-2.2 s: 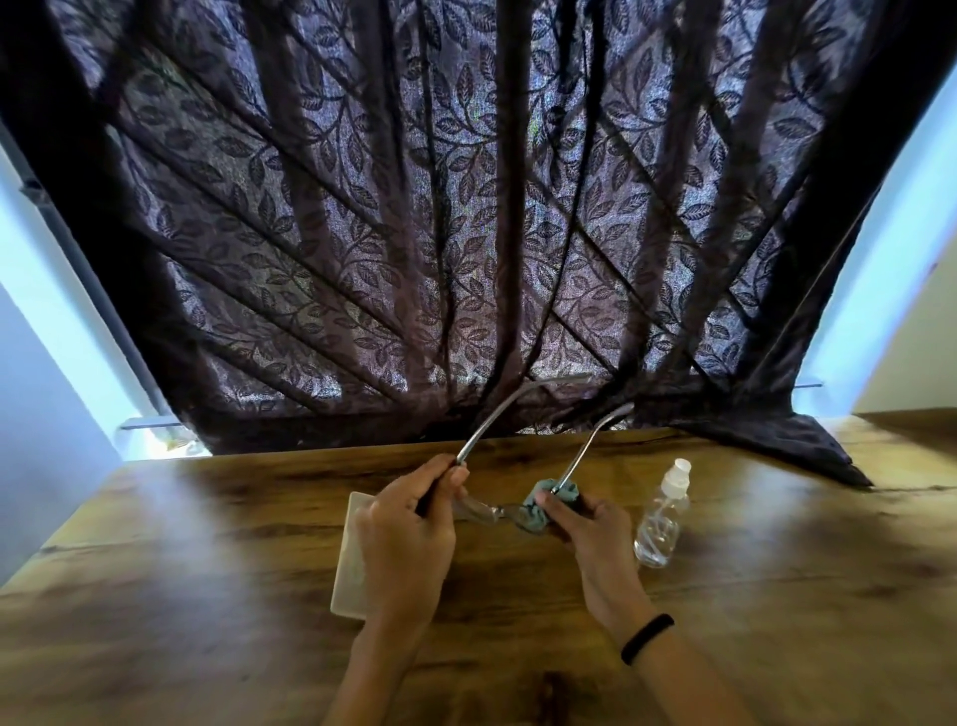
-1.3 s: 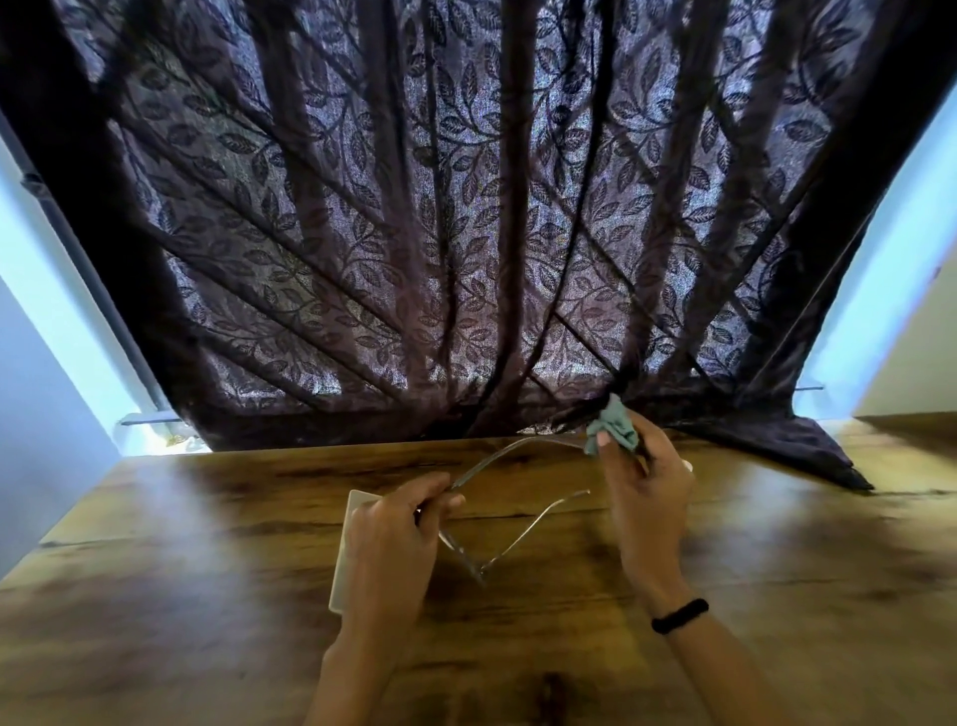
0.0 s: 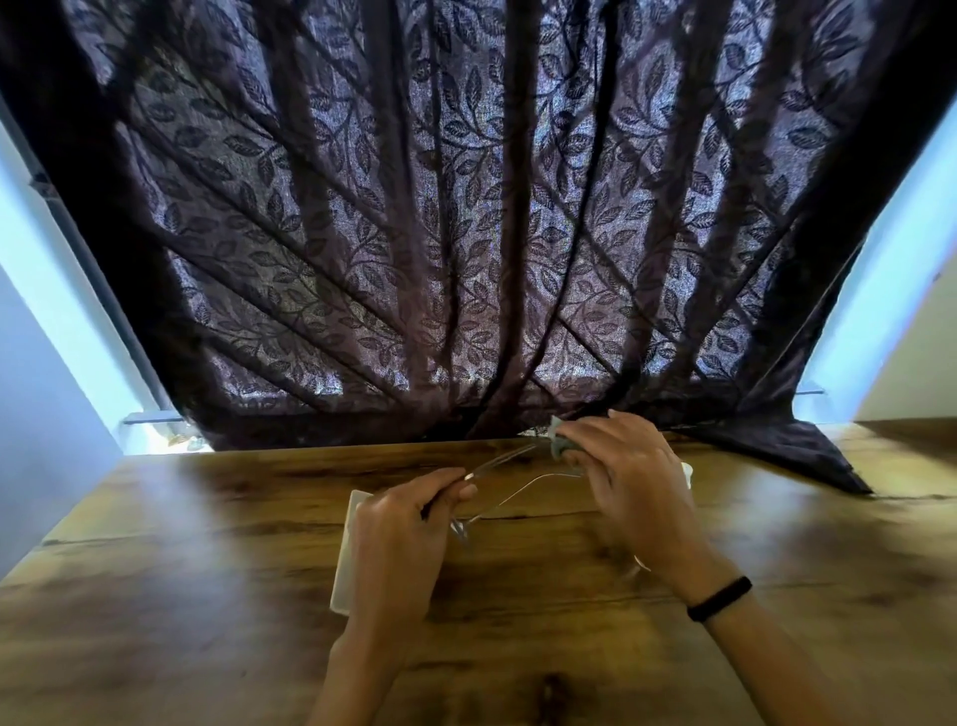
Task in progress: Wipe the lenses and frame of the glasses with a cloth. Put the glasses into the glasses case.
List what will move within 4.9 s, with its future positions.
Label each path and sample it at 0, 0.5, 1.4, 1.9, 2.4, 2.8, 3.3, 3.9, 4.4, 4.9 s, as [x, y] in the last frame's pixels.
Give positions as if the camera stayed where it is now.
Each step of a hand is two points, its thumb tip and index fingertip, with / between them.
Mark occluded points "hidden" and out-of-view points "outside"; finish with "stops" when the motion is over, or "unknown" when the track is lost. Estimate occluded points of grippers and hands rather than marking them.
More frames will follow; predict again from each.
clear-framed eyeglasses: [467, 521] [482, 526] [471, 518] [476, 478] [489, 478] [503, 496] [502, 504] [509, 510] [506, 516] [464, 506]
teal cleaning cloth: [561, 439] [485, 462] [597, 462] [587, 571] [594, 582] stops
left hand: [467, 492]/[468, 466] [488, 495]/[497, 472] [466, 498]/[465, 474] [407, 466]/[410, 439] [418, 473]/[417, 452] [433, 485]/[436, 469] [434, 481]/[438, 466] [442, 497]/[452, 482] [451, 533]/[450, 510] [399, 559]/[409, 541]
right hand: [578, 457]/[559, 427] [516, 480]/[487, 466] [590, 474]/[597, 446] [581, 583]/[573, 548] [568, 456]/[566, 426] [573, 467]/[568, 441] [562, 497]/[545, 466] [580, 494]/[571, 489] [576, 488]/[567, 485] [517, 467]/[510, 475]

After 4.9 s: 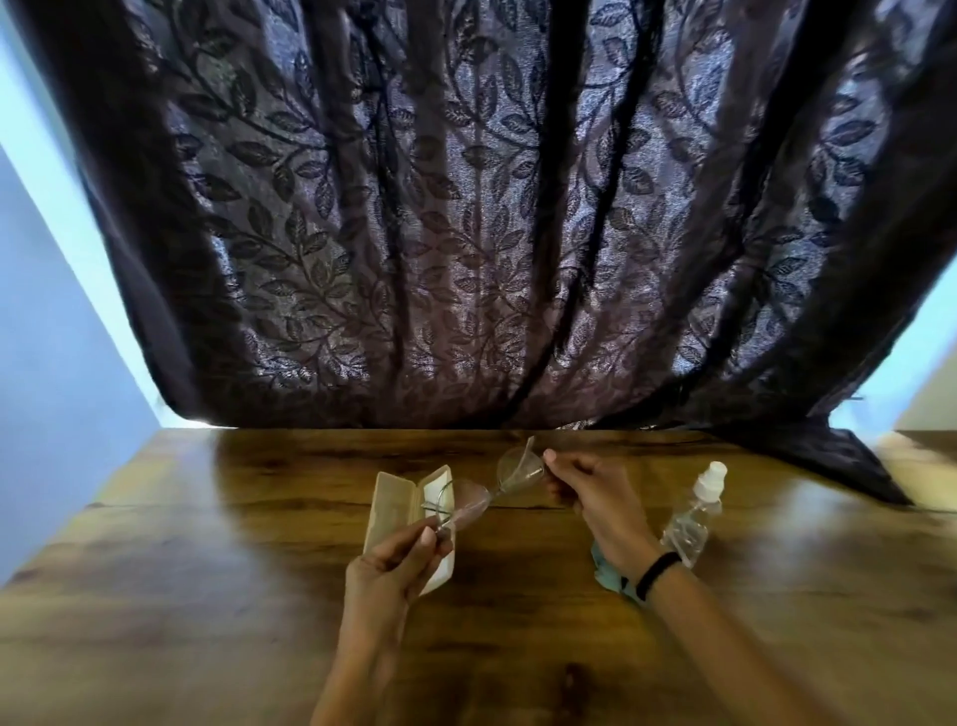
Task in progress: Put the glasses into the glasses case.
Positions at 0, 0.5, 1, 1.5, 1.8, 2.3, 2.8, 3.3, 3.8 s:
clear-framed eyeglasses: [492, 493] [409, 500] [408, 514] [423, 520] [427, 523] [432, 522] stops
translucent white glasses case: [411, 519] [411, 519] [411, 519] [411, 525] [417, 524] [422, 523] stops
left hand: [427, 541]/[437, 524] [407, 557]/[397, 544] [440, 570]/[429, 559] [442, 569]/[441, 564] [448, 590]/[446, 581] [448, 600]/[446, 586] [454, 593]/[453, 582] [454, 581]/[451, 568] [459, 592]/[456, 582]
right hand: [546, 457]/[538, 465] [446, 431]/[449, 445] [426, 452]/[435, 464] [450, 471]/[458, 477] [454, 473]/[463, 477] [463, 476]/[470, 481] [466, 475]/[476, 476] stops

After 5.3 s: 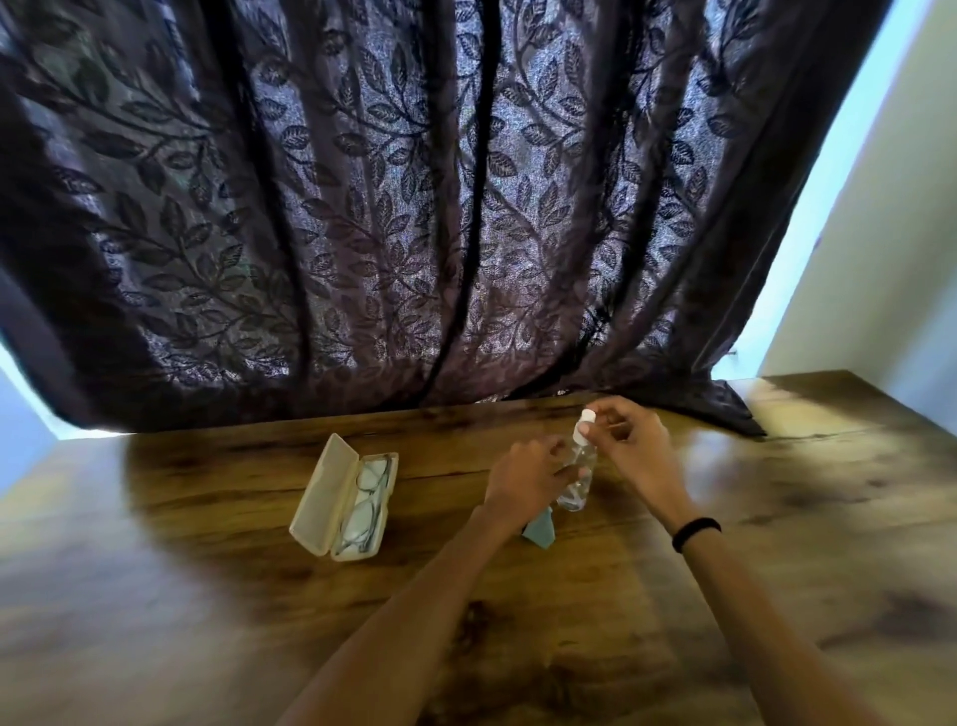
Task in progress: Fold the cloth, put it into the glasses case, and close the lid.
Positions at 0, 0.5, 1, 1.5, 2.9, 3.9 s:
teal cleaning cloth: [540, 527] [540, 527] [540, 527] [540, 527] [496, 484] [501, 443]
small clear spray bottle: [579, 463] [493, 422] [419, 410] [416, 409] stops
left hand: [586, 465]/[565, 443] [506, 428]/[490, 415] [427, 417]/[416, 408] [434, 423]/[411, 415] [486, 424]/[486, 421] [465, 435]/[460, 431]
right hand: [580, 425]/[584, 415] [496, 389]/[499, 379] [421, 376]/[420, 367] [452, 408]/[459, 398] [489, 431]/[485, 435] [536, 385]/[529, 393]

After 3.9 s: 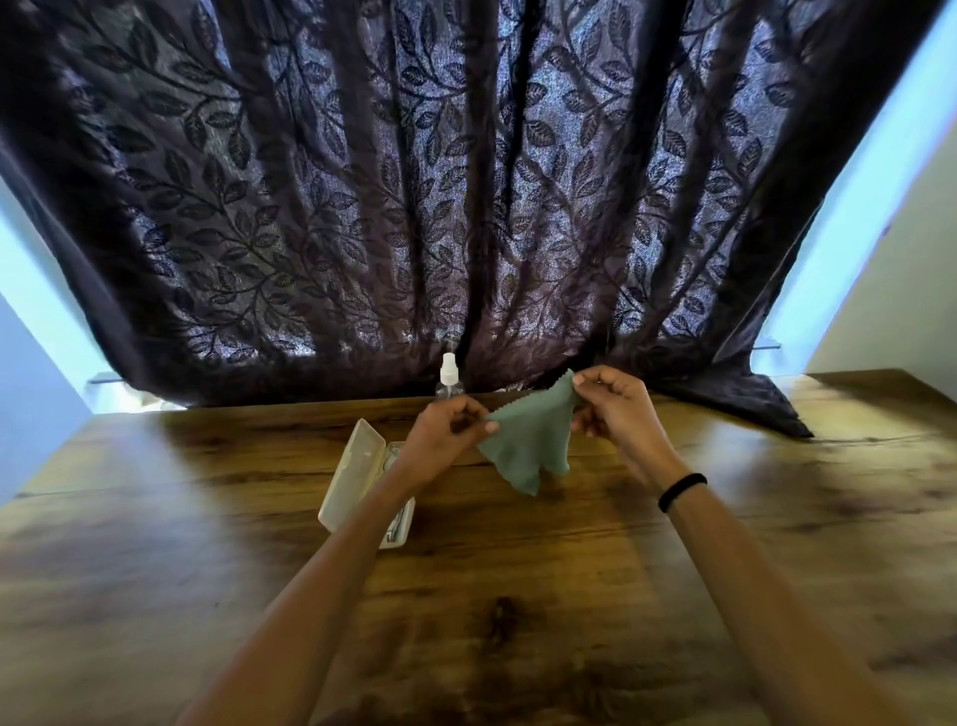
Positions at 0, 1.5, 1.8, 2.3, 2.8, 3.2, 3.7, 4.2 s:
teal cleaning cloth: [531, 434] [529, 493] [529, 493] [524, 488] [522, 480] [522, 481] [527, 478] [502, 479]
left hand: [496, 426]/[492, 422] [490, 471]/[491, 462] [490, 465]/[479, 443] [496, 508]/[498, 498] [480, 457]/[479, 457] [473, 460]/[472, 448] [522, 490]/[521, 467] [467, 458]/[472, 446]
right hand: [574, 378]/[566, 386] [564, 455]/[561, 465] [568, 459]/[570, 465] [568, 504]/[561, 496] [560, 459]/[559, 462] [554, 455]/[559, 455] [553, 469]/[557, 469] [507, 449]/[512, 442]

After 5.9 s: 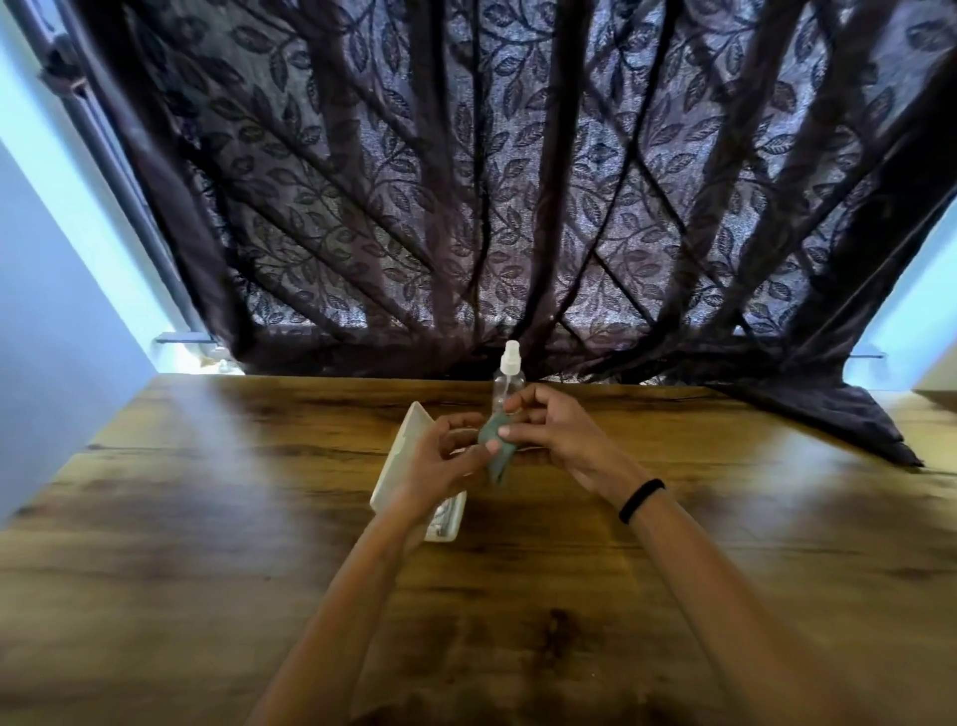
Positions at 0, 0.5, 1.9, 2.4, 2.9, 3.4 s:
teal cleaning cloth: [496, 446] [436, 469] hidden hidden hidden hidden
translucent white glasses case: [414, 476] [414, 476] [446, 485] [448, 485] [449, 483] [448, 491]
left hand: [497, 447]/[485, 423] [432, 461]/[424, 440] [481, 462]/[439, 448] [487, 469]/[440, 445] [480, 465]/[438, 469] [501, 425]/[471, 388]
right hand: [496, 434]/[504, 411] [436, 448]/[437, 435] [482, 450]/[471, 464] [467, 446]/[477, 465] [473, 444]/[487, 468] [515, 426]/[520, 416]

